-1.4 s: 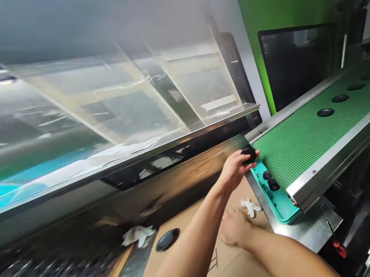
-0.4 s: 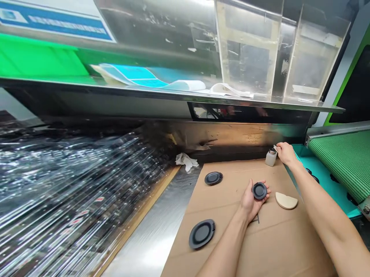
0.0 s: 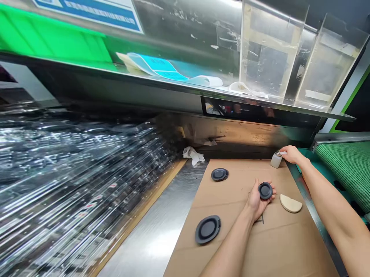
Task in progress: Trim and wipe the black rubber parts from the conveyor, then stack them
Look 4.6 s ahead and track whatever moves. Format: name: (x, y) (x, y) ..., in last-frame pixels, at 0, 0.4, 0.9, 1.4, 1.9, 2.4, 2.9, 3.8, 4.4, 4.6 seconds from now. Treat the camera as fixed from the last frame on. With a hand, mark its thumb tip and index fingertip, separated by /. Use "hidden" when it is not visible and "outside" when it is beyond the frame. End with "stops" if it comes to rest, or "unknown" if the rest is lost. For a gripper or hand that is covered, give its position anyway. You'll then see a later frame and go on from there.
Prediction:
small white cloth: (280, 152) (280, 151) (264, 187) (270, 184) (273, 191) (271, 187) (270, 182) (271, 184) (269, 191) (273, 188)
right hand: (283, 156)/(279, 152) (282, 154)/(279, 151) (264, 193)/(259, 189) (265, 189)/(262, 190) (262, 191)/(259, 192) (264, 187)/(262, 189) (266, 186)/(264, 187) (267, 188)/(265, 188) (265, 192)/(263, 192) (268, 191)/(266, 191)

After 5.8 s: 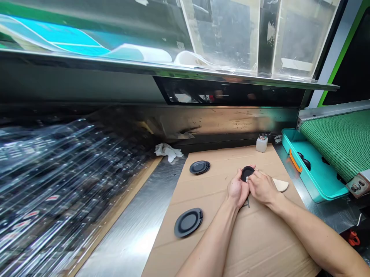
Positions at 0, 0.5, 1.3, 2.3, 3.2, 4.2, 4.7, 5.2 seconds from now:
small white cloth: (248, 178) (253, 167) (252, 171) (275, 162) (273, 163) (266, 161) (266, 132) (266, 141)
left hand: (241, 169)/(250, 165) (241, 169)/(249, 163) (242, 169)/(250, 167) (237, 169)/(246, 164) (237, 167)/(247, 159) (234, 165)/(245, 161) (242, 165)/(250, 165) (241, 165)/(249, 164)
right hand: (251, 180)/(249, 181) (255, 168)/(254, 171) (251, 175)/(250, 177) (277, 160)/(275, 161) (272, 164)/(272, 163) (265, 161)/(262, 159) (268, 133)/(266, 133) (265, 142)/(263, 141)

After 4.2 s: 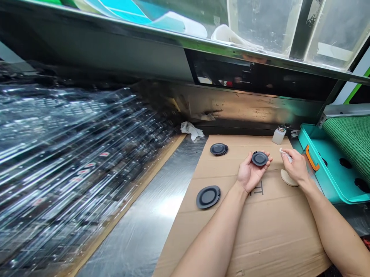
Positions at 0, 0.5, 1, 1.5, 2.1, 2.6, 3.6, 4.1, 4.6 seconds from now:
small white cloth: (284, 153) (286, 125) (287, 134) (266, 162) (264, 161) (264, 163) (283, 157) (292, 154) (290, 158)
left hand: (253, 152)/(264, 150) (259, 154)/(267, 155) (258, 154)/(266, 154) stops
right hand: (284, 154)/(280, 151) (288, 126)/(286, 126) (286, 135)/(283, 133) (267, 165)/(264, 163) (265, 163)/(264, 165) (265, 163)/(265, 166) (265, 164)/(264, 167) (292, 154)/(290, 153) (289, 157)/(288, 155)

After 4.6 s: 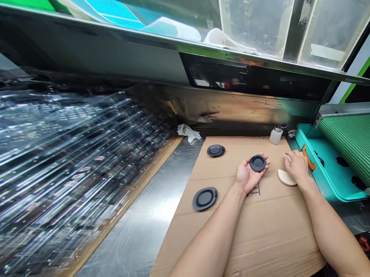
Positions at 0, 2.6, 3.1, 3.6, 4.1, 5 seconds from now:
black round rubber part: hidden outside outside outside (268, 162) (257, 156)
small white cloth: (287, 158) (293, 165) stops
cream half-round sponge: (286, 178) (286, 178) (286, 178) (286, 178) (286, 178) (252, 164)
right hand: (286, 157)/(284, 155) outside outside outside unknown

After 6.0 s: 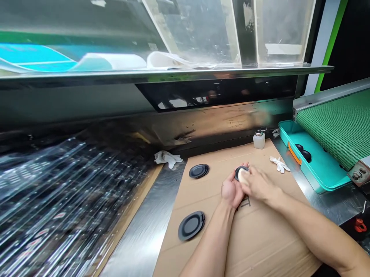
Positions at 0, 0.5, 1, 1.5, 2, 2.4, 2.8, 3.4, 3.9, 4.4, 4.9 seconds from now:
black round rubber part: (240, 172) (239, 174) (243, 177) (245, 177) (235, 173) (244, 176) (245, 179) (249, 183) stops
small white cloth: (280, 164) (280, 164) (280, 164) (280, 164) (276, 156) (255, 165) hidden hidden hidden (253, 174) (255, 173)
cream half-round sponge: (243, 176) (251, 166) (243, 174) (250, 175) (257, 186) stops
left hand: (236, 170)/(242, 162) (231, 169)/(242, 165) (236, 166)/(245, 166) (240, 168)/(247, 168) (229, 169)/(237, 163) (239, 165)/(252, 169) (240, 165)/(252, 173) (245, 166)/(256, 181) (249, 166)/(257, 182) (249, 170)/(258, 182) (250, 170)/(257, 181)
right hand: (245, 178)/(244, 171) (251, 163)/(254, 157) (250, 173)/(250, 168) (252, 174)/(249, 170) (270, 158)/(272, 156) (256, 165)/(253, 168) (249, 172)/(250, 174) (254, 173)/(256, 178) (254, 174)/(257, 179) (255, 174)/(256, 179) (256, 173)/(255, 176)

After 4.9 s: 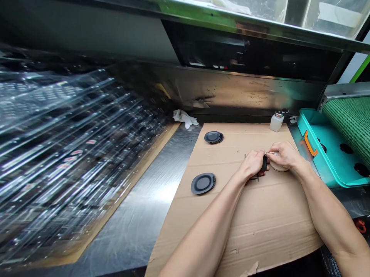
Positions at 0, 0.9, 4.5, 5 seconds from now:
black round rubber part: (264, 162) (258, 158) hidden hidden
small white cloth: (268, 155) (277, 149) (284, 149) (284, 149)
orange-handled trimming tool: (361, 225) (361, 225) outside outside
left hand: (265, 150)/(269, 163) (256, 148)/(266, 154) (266, 251)/(265, 242) (266, 249)/(262, 238)
right hand: (269, 155)/(267, 158) (271, 149)/(270, 153) outside outside

